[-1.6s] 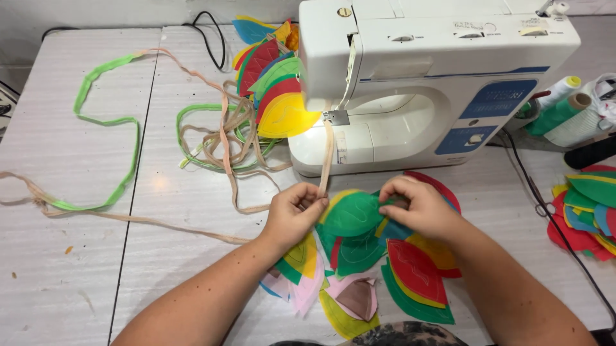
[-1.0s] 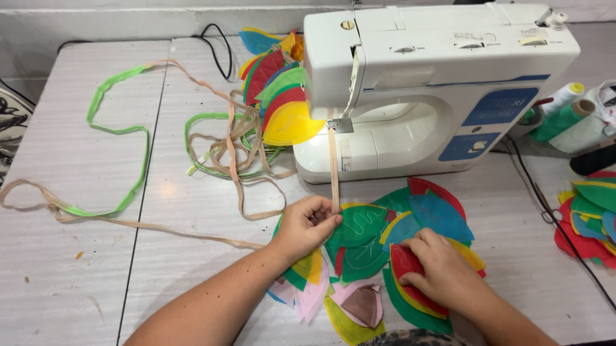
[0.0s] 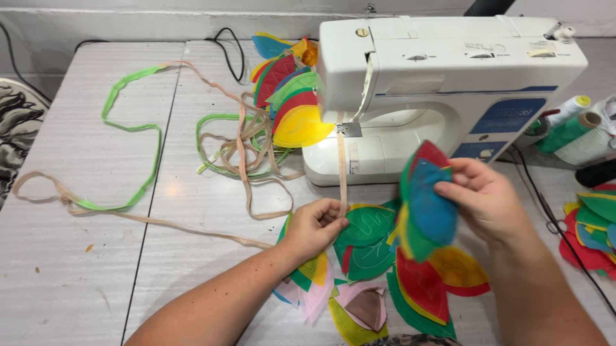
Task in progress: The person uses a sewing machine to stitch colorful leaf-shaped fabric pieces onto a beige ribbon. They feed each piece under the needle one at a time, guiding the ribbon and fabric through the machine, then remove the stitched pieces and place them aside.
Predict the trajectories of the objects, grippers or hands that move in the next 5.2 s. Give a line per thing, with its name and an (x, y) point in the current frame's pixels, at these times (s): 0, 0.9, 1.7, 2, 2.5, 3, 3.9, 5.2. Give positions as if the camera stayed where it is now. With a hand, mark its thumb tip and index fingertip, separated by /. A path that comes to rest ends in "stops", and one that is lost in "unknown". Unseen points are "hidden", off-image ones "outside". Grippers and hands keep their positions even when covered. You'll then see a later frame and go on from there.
long beige ribbon: (344, 186) (337, 144) (339, 147) (339, 147) (339, 147) (339, 147) (339, 147) (349, 163)
blue fabric leaf: (432, 204) (361, 205) (413, 237) (406, 241) stops
green fabric leaf with yellow edge: (414, 235) (343, 225) (356, 217) (357, 217) (357, 218) (381, 237) (349, 216) (309, 143)
red fabric leaf with green edge: (425, 163) (345, 176) (349, 176) (351, 177) (352, 177) (353, 202) (360, 240) (360, 240)
left hand: (345, 221)/(347, 211) (346, 213)/(339, 186) (340, 209)/(337, 194) (344, 208)/(341, 198) (345, 209)/(343, 198) (344, 205)/(346, 203) (344, 209)/(341, 192) (361, 184)/(339, 140)
right hand: (442, 189)/(442, 167) (374, 187)/(373, 172) (404, 224)/(396, 218) (380, 195)/(374, 192) (381, 186)/(374, 187) (398, 201)/(390, 200) (373, 190)/(369, 187) (349, 212)/(338, 203)

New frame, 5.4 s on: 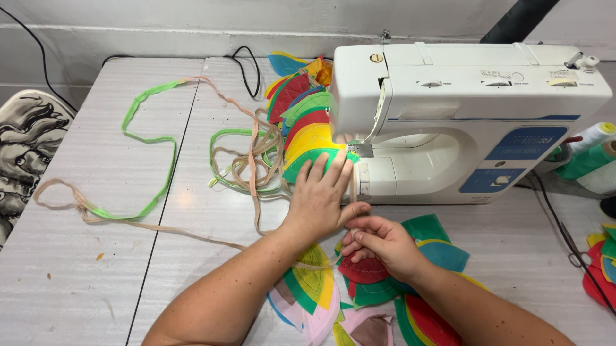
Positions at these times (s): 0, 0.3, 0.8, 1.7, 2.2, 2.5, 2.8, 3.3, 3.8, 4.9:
long beige ribbon: (354, 192) (353, 192) (353, 192) (353, 191) (353, 190) (354, 192) (354, 191) (353, 222) (347, 220) (347, 220)
small pink and brown fabric leaf: (371, 329) (371, 329) (371, 329) (371, 329) (371, 329) (371, 329) (371, 329) (371, 329) (363, 332) (364, 199)
left hand: (370, 207)/(349, 161) (367, 208)/(350, 161) (369, 208)/(353, 163) (369, 207)/(353, 158) (369, 207)/(353, 158) (369, 208)/(352, 157) (368, 209)/(352, 156) (369, 209)/(359, 178) (359, 198)/(360, 186) (359, 191)/(348, 190)
right hand: (356, 235)/(346, 224) (357, 236)/(345, 224) (355, 235)/(346, 229) (355, 235)/(347, 228) (356, 233)/(348, 227) (356, 233)/(348, 225) (356, 233)/(347, 221) (354, 233)/(348, 231) (373, 333)/(368, 310) (360, 232)/(356, 230)

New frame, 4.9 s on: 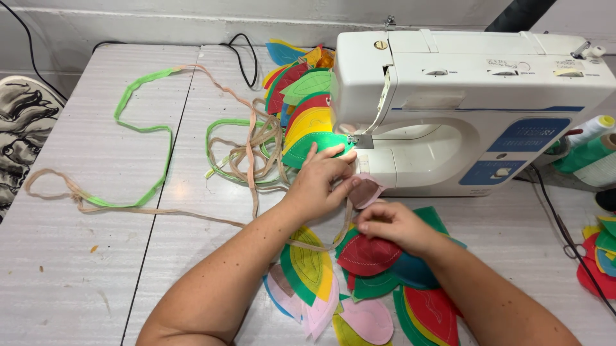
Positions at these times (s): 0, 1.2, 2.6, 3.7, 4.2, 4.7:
long beige ribbon: (348, 211) (356, 191) (355, 184) stops
small pink and brown fabric leaf: (365, 190) (342, 155) (341, 146) (341, 141) stops
left hand: (360, 182)/(349, 181) (339, 175)/(331, 161) (370, 198)/(354, 151) (372, 198)/(354, 147) stops
right hand: (360, 224)/(356, 221) (359, 221)/(351, 212) stops

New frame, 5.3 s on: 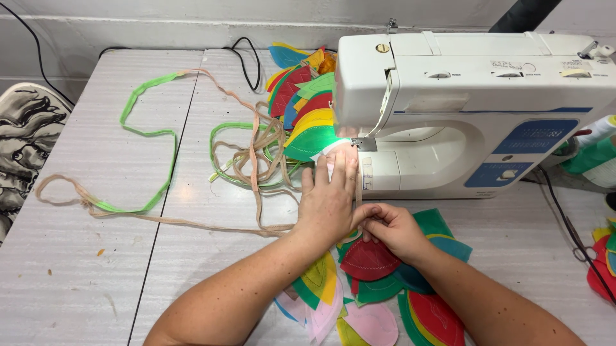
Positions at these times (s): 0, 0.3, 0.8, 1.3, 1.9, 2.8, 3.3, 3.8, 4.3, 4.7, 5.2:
left hand: (381, 208)/(353, 158) (379, 206)/(354, 157) (380, 206)/(354, 157) (378, 206)/(353, 157) (378, 205)/(353, 156) (378, 205)/(353, 155) (376, 204)/(354, 152) (376, 203)/(353, 152) (390, 231)/(378, 219) (379, 261)/(382, 253) (333, 216)/(337, 221)

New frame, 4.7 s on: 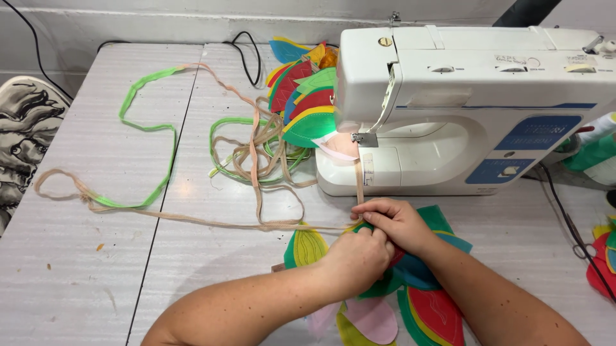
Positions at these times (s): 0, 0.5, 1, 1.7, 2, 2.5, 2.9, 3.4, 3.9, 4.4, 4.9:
long beige ribbon: (360, 185) (362, 185) (360, 185) (360, 184) (361, 184) (361, 182) (360, 180) (278, 223) (359, 183) stops
yellow fabric leaf with green edge: (357, 333) (357, 333) (357, 333) outside (408, 313) (410, 247) (394, 186) (361, 184) (333, 150) (328, 161) (323, 164)
left hand: (379, 257)/(382, 249) (334, 212)/(338, 217) (340, 234)/(346, 233) (395, 341)/(399, 343) (403, 306)/(392, 309) (395, 238)/(410, 234) (376, 218)/(407, 197) (363, 204)/(371, 198) (334, 158)/(336, 164) (360, 187)/(352, 171) (363, 190)/(352, 167)
right hand: (364, 216)/(353, 211) (365, 215)/(355, 209) (365, 215)/(355, 208) (365, 213)/(353, 207) (367, 213)/(355, 207) (371, 215)/(366, 201) (410, 214)/(423, 192) (373, 211)/(364, 202) (366, 213)/(352, 203) stops

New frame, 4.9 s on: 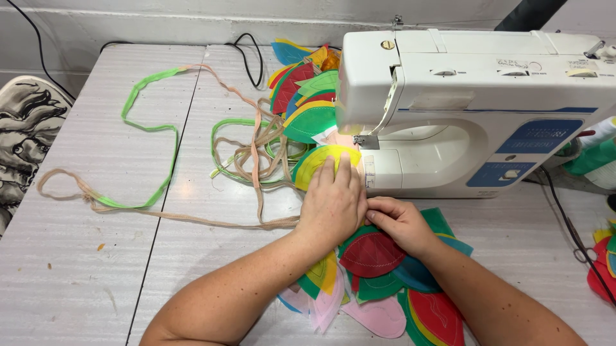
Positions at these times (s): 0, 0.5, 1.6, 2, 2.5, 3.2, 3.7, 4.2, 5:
left hand: (365, 192)/(354, 169) (369, 197)/(358, 167) (374, 195)/(357, 162) (388, 216)/(356, 164) (387, 216)/(354, 164) (386, 209)/(354, 163) stops

